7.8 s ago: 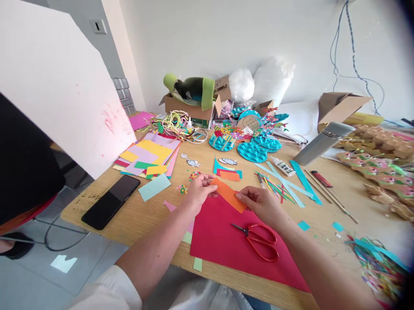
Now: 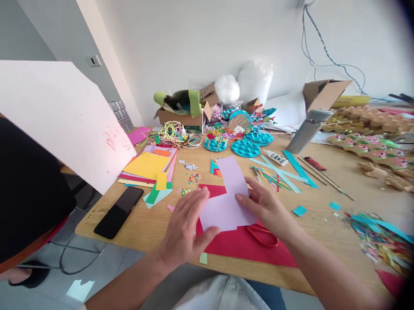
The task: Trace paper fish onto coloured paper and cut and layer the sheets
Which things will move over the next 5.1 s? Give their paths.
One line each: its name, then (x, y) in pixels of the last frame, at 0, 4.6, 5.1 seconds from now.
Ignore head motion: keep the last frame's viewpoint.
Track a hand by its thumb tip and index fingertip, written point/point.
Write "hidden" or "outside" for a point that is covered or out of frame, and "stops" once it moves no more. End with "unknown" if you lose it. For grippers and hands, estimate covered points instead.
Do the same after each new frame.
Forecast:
lilac L-shaped paper: (230, 202) hidden (277, 228)
left hand: (217, 226)/(210, 193) (155, 165)/(153, 162) (163, 165)/(158, 161)

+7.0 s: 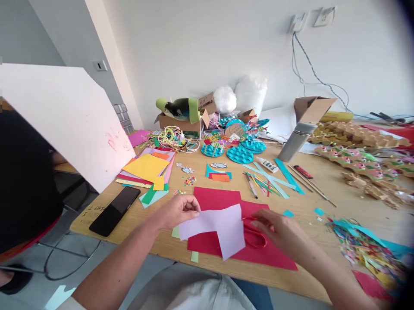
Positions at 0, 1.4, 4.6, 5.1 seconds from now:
lilac L-shaped paper: (223, 225) (234, 214) stops
red-handled scissors: (252, 233) (308, 213) hidden (269, 211)
left hand: (201, 216)/(198, 215) (213, 203)/(211, 200) unknown
right hand: (252, 219)/(250, 222) (304, 211)/(298, 213) unknown

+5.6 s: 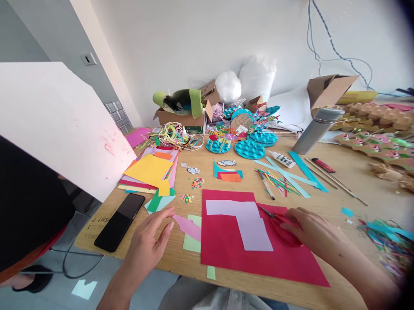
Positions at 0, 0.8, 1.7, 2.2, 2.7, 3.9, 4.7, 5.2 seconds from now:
lilac L-shaped paper: (246, 217) (246, 218) (203, 194) (179, 180) (133, 198) stops
red-handled scissors: (282, 224) (317, 239) stops
large yellow paper sheet: (149, 170) (149, 170) (149, 167) (135, 148) (120, 130) (240, 229) (235, 225) (244, 235)
left hand: (172, 223)/(176, 211) (158, 210)/(163, 200) (157, 180)/(156, 176) (125, 146)/(124, 153) (104, 129)/(102, 142) (232, 260)/(237, 248) (156, 179)/(159, 170) (159, 177)/(156, 172)
right hand: (281, 220)/(287, 226) (237, 214)/(240, 206) unknown

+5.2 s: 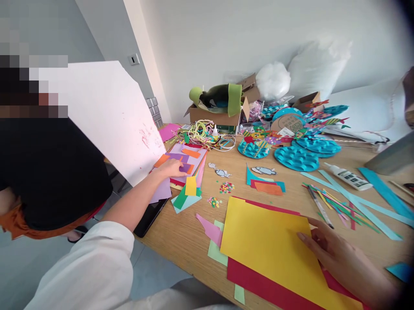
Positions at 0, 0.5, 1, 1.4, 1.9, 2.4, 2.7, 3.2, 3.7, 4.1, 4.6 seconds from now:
dark purple paper piece: (180, 161) (177, 159) (172, 131) (280, 220) (317, 255) (276, 229) (271, 225) (273, 228) (277, 230) (275, 228) (270, 225)
left hand: (186, 175)/(183, 168) (183, 166)/(180, 164) (168, 134)/(166, 131) (292, 242)/(300, 244) (296, 288)/(299, 269) (248, 231)/(259, 232) (259, 247)/(266, 249) (263, 247)/(268, 247) (262, 244)/(271, 243) (260, 245)/(268, 244) (262, 246)/(264, 247)
right hand: (301, 233)/(302, 226) (301, 233)/(300, 221) (301, 232)/(305, 216) (314, 234)/(282, 229) (315, 237)/(290, 222) (286, 222)/(278, 220) (285, 219)/(279, 218) (296, 223)/(285, 216) (299, 227)/(286, 220) (290, 230)/(281, 230) (282, 236)/(282, 244)

